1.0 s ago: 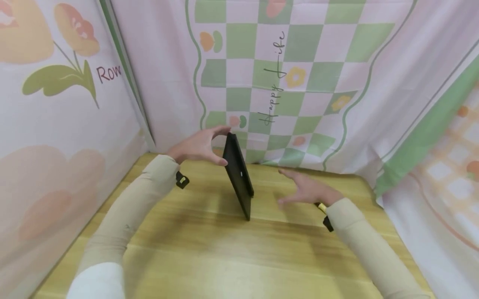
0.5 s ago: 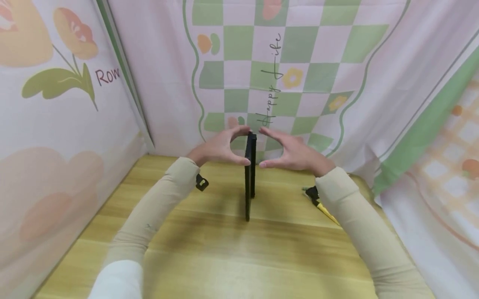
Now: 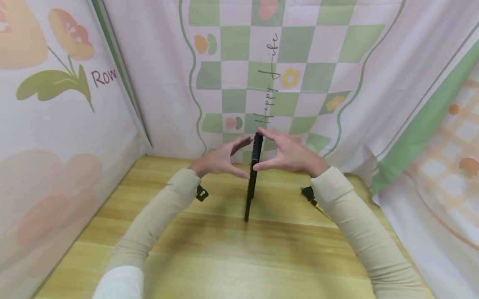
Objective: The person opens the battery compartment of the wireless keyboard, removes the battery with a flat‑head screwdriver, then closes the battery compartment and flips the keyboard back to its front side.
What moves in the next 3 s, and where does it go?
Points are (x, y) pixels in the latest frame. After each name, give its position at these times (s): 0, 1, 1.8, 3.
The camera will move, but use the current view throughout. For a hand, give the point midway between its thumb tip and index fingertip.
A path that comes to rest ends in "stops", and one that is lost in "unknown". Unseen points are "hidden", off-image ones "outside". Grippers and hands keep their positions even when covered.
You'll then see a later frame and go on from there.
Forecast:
black wireless keyboard: (253, 175) (268, 180) (278, 184) hidden
left hand: (261, 155) (255, 195) (260, 203) unknown
right hand: (265, 147) (293, 152) (318, 164) unknown

